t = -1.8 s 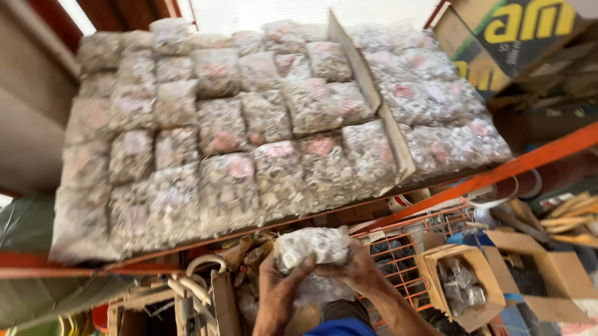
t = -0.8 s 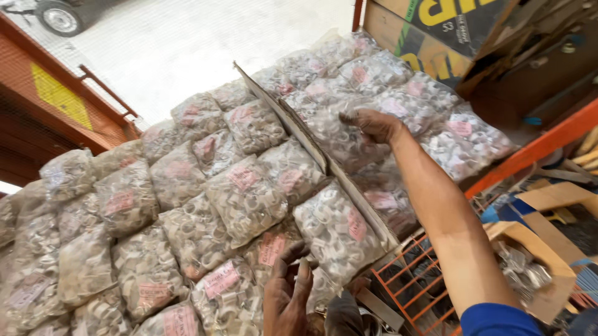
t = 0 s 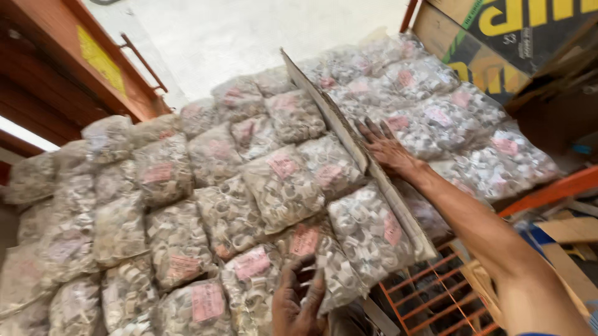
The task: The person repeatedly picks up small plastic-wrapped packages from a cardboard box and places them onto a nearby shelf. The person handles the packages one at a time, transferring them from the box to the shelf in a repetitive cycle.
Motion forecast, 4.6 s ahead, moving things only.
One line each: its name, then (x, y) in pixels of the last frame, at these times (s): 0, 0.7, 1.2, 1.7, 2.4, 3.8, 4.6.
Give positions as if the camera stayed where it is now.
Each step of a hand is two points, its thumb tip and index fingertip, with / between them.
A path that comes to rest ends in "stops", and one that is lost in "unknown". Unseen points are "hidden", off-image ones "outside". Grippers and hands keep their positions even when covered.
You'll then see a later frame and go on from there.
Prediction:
clear bag of white clips: (376, 145) (383, 131) (378, 150) hidden hidden hidden hidden
left hand: (322, 279)/(317, 261) (417, 170)/(382, 178) (400, 195)/(378, 173) outside outside outside outside
right hand: (357, 157)/(345, 137) (374, 165)/(367, 134) (374, 145)/(361, 135) outside outside outside outside

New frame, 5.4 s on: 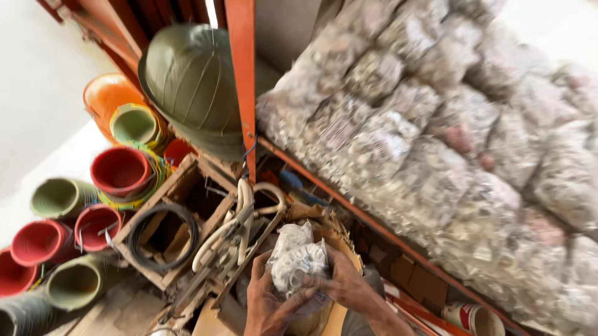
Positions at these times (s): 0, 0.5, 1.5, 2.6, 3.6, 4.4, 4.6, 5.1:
small clip bag with pale label: (301, 267) (429, 129) (412, 86) stops
small clip bag with pale label: (292, 239) (333, 215) (412, 214) (559, 3) outside hidden hidden hidden
left hand: (314, 294)/(296, 270) (322, 245)/(313, 229) (356, 227)/(330, 196) (428, 156)/(386, 116) (415, 161)/(384, 131) (357, 166)/(335, 144) (255, 250)/(250, 245) (284, 264)/(276, 268)
right hand: (300, 280)/(300, 255) (433, 133)/(456, 110) (384, 171)/(364, 142) (460, 65)/(491, 41) (451, 43)/(463, 22) (438, 184)/(438, 179) (317, 300)/(315, 290) (299, 267)/(315, 259)

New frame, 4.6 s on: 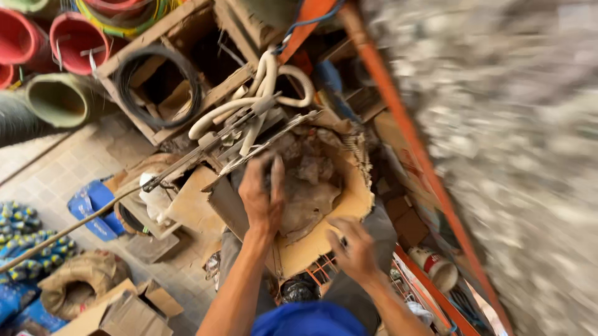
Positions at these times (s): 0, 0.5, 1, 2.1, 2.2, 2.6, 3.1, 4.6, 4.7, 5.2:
small cloudy bag of clips: hidden hidden (323, 174) (420, 208) (468, 226) (532, 243) outside outside outside outside
large clip bag with pink label: hidden hidden hidden (268, 213) (273, 213) outside outside (371, 136) (370, 144) (570, 293)
left hand: (285, 169)/(281, 159) (295, 162)/(284, 161) (303, 163)/(300, 165) (294, 249)/(292, 231) (296, 255)/(276, 209) outside outside (364, 168)/(363, 115) (369, 170)/(368, 114) outside/(570, 319)
right hand: (332, 239)/(334, 228) (309, 170)/(328, 167) (312, 172)/(325, 172) (445, 245)/(412, 227) (496, 260)/(464, 253) (499, 302)/(513, 240) outside outside (592, 2)/outside outside

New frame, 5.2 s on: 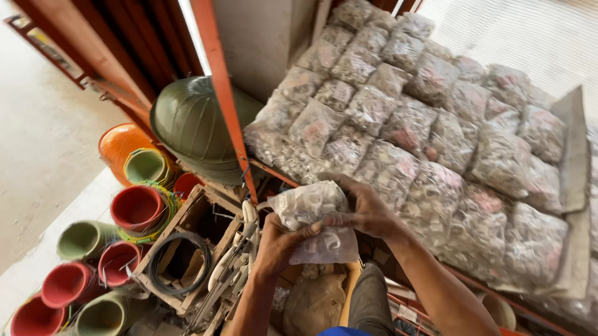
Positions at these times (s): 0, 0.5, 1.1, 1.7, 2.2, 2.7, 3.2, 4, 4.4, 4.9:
large clip bag with pink label: (313, 215) (396, 230) (503, 277) (502, 315) (478, 282) (481, 132) (456, 139) (451, 142) stops
left hand: (327, 230)/(323, 223) (412, 271)/(385, 236) (484, 299)/(467, 272) (492, 332)/(484, 318) (482, 296)/(462, 271) (468, 138)/(443, 134) (450, 130)/(448, 117) (479, 163)/(473, 140) (459, 187)/(451, 155) (274, 317)/(272, 317)
right hand: (328, 225)/(322, 181) (413, 256)/(399, 234) (480, 310)/(477, 279) outside/(483, 314) (447, 305)/(455, 280) (473, 148)/(491, 140) (429, 145)/(453, 133) (467, 177)/(473, 158) (489, 241)/(500, 223) (307, 299)/(314, 301)

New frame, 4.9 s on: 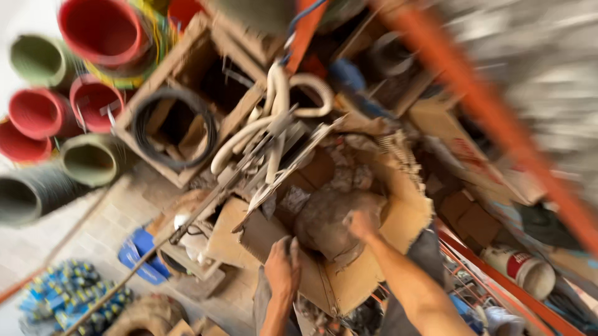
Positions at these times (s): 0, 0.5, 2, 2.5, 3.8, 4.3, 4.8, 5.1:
small clip bag with pink label: hidden hidden (350, 242) outside outside outside hidden hidden
small cloudy bag of clips: hidden hidden (312, 257) outside outside outside outside (388, 256)
left hand: (297, 249)/(293, 245) (316, 210)/(310, 211) (363, 321)/(336, 290) outside outside outside outside/(511, 334) (417, 281)/(395, 270)
right hand: (338, 223)/(345, 227) (344, 187)/(356, 177) (372, 253)/(358, 246) outside unknown

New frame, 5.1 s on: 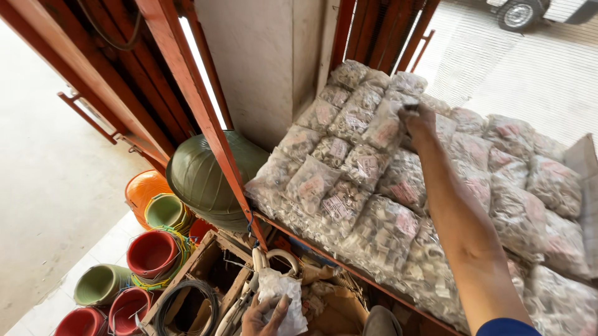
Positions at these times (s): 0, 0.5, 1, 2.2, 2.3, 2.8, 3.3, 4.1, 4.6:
small cloudy bag of clips: (281, 299) (288, 283) (310, 268) (344, 272) (339, 263) (325, 165) (332, 146) (332, 148) hidden
left hand: (289, 302)/(292, 310) (294, 297)/(296, 293) (313, 291)/(271, 246) (338, 298)/(337, 289) (336, 294)/(333, 284) (330, 182)/(309, 166) (329, 150)/(325, 125) (355, 159)/(350, 141) unknown
right hand: (403, 111)/(405, 109) (373, 129)/(382, 113) (355, 187)/(350, 161) (350, 310)/(342, 285) (346, 305)/(343, 280) (364, 275)/(365, 249) (372, 302)/(368, 287) outside/(335, 329) outside

